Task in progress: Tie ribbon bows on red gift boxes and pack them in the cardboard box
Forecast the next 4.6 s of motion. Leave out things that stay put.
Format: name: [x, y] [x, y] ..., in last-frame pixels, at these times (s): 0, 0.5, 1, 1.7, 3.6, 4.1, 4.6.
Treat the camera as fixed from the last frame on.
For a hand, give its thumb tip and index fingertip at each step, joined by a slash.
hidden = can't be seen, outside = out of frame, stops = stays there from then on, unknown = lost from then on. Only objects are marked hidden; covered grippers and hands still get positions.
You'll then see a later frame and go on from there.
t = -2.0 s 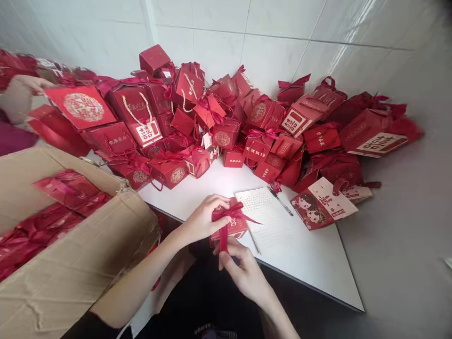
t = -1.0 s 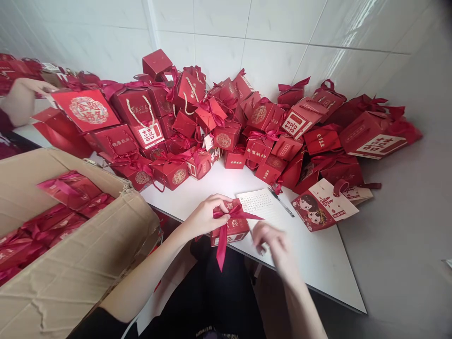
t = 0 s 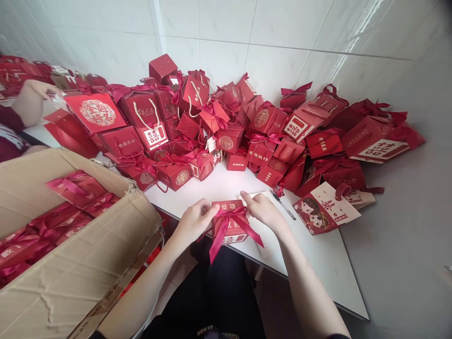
red gift box with ribbon and white emblem: [230, 223] [230, 222] [231, 223] [238, 217] hidden hidden [61, 211]
black and clear pen: [284, 206] [284, 206] [284, 206] [284, 206] [284, 206] [284, 206] [280, 197]
left hand: [217, 205]/[211, 215] [216, 212]/[211, 225] [213, 208]/[212, 219] [245, 246]/[251, 246] unknown
right hand: [240, 191]/[248, 217] [244, 209]/[246, 216] [253, 215]/[249, 202] [236, 240]/[272, 199] unknown

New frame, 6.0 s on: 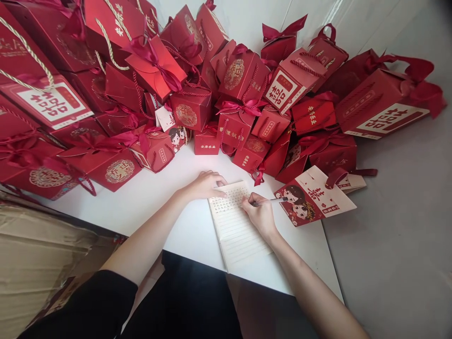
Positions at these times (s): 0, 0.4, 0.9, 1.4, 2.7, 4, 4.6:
red gift box with ribbon and cord handle: [158, 151] [158, 151] [158, 151] [154, 154] [206, 223] [181, 244] [170, 240]
black and clear pen: [267, 202] [268, 201] [268, 212] [259, 193] [268, 220] stops
left hand: [227, 197]/[227, 189] [226, 198]/[226, 189] [222, 186]/[223, 182] [146, 153]/[123, 133] [173, 234]/[165, 253] unknown
right hand: [243, 198]/[251, 209] [245, 198]/[253, 210] [261, 193]/[254, 190] [259, 192]/[255, 183] [228, 199]/[235, 205] unknown

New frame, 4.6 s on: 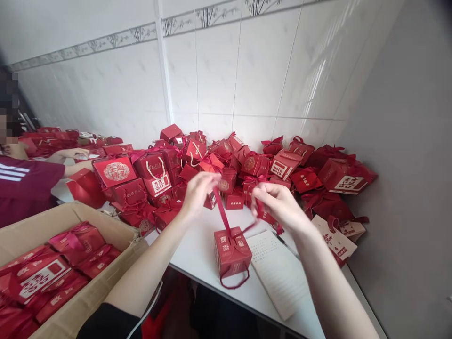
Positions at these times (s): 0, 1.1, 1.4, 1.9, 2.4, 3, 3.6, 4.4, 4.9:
red gift box with ribbon and cord handle: [232, 251] [236, 268] [237, 268] [241, 270] stops
left hand: [214, 178]/[217, 178] [231, 254]/[221, 261] [227, 253]/[217, 259] [226, 260]/[215, 265] [230, 258]/[220, 268] [230, 253]/[225, 258] [235, 241]/[236, 242] [236, 254]/[236, 254] [237, 254]/[234, 254]
right hand: [257, 192]/[261, 209] [248, 250]/[256, 265] [251, 262]/[258, 271] [259, 266]/[266, 277] [247, 256]/[244, 264] [239, 252]/[236, 245] [240, 253]/[245, 251] [244, 253]/[244, 254] [244, 252]/[243, 252]

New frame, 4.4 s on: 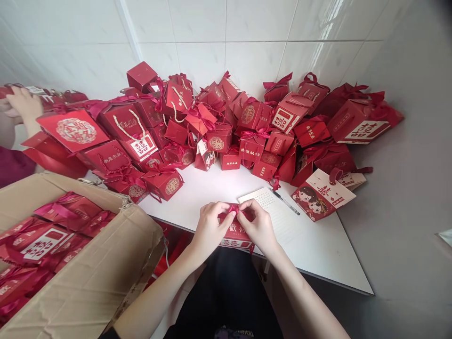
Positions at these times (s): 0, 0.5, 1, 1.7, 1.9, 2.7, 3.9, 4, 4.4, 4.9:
left hand: [232, 212]/[232, 213] [233, 213]/[230, 213] [232, 211]/[231, 214] [226, 213]/[226, 216] [223, 218]/[222, 223] [224, 225]/[224, 229] [236, 220]/[236, 220] [235, 219]/[235, 220] [235, 217]/[235, 219] [233, 220]/[240, 221]
right hand: [240, 211]/[240, 212] [240, 211]/[239, 211] [242, 209]/[240, 211] [243, 221]/[243, 225] [253, 224]/[251, 230] [242, 211]/[243, 216] [254, 210]/[262, 221] [250, 203]/[258, 211] [247, 225]/[250, 230] [248, 224]/[243, 223]

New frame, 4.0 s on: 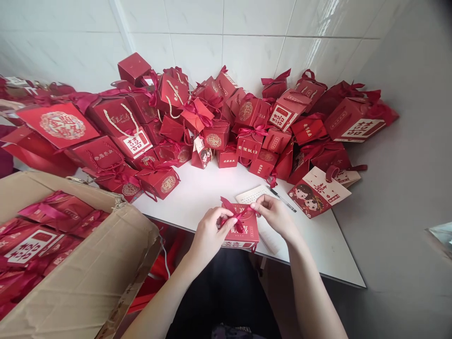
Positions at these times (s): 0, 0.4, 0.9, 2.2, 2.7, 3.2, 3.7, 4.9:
right hand: [248, 200]/[255, 209] [245, 222]/[248, 227] [246, 222]/[241, 221] [252, 216]/[246, 219] [246, 225]/[242, 228] [246, 221]/[242, 226] [244, 224]/[242, 226] [240, 215]/[240, 216]

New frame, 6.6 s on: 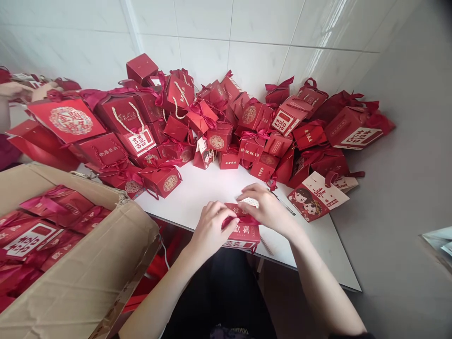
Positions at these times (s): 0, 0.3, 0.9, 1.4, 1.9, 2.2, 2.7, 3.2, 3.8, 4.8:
left hand: [234, 219]/[234, 221] [234, 220]/[234, 221] [237, 222]/[239, 220] [240, 221]/[243, 223] [241, 216]/[249, 215] [242, 215]/[248, 210] [243, 212]/[250, 205] [229, 214]/[221, 223] [229, 214]/[222, 223] [246, 200]/[240, 205]
right hand: [244, 202]/[240, 205] [229, 209]/[228, 215] [258, 200]/[257, 212] [264, 211]/[269, 220] [246, 190]/[251, 198] [268, 198]/[269, 205] [253, 219]/[259, 231] [254, 218]/[263, 233] [261, 221]/[264, 232] [251, 196]/[252, 202]

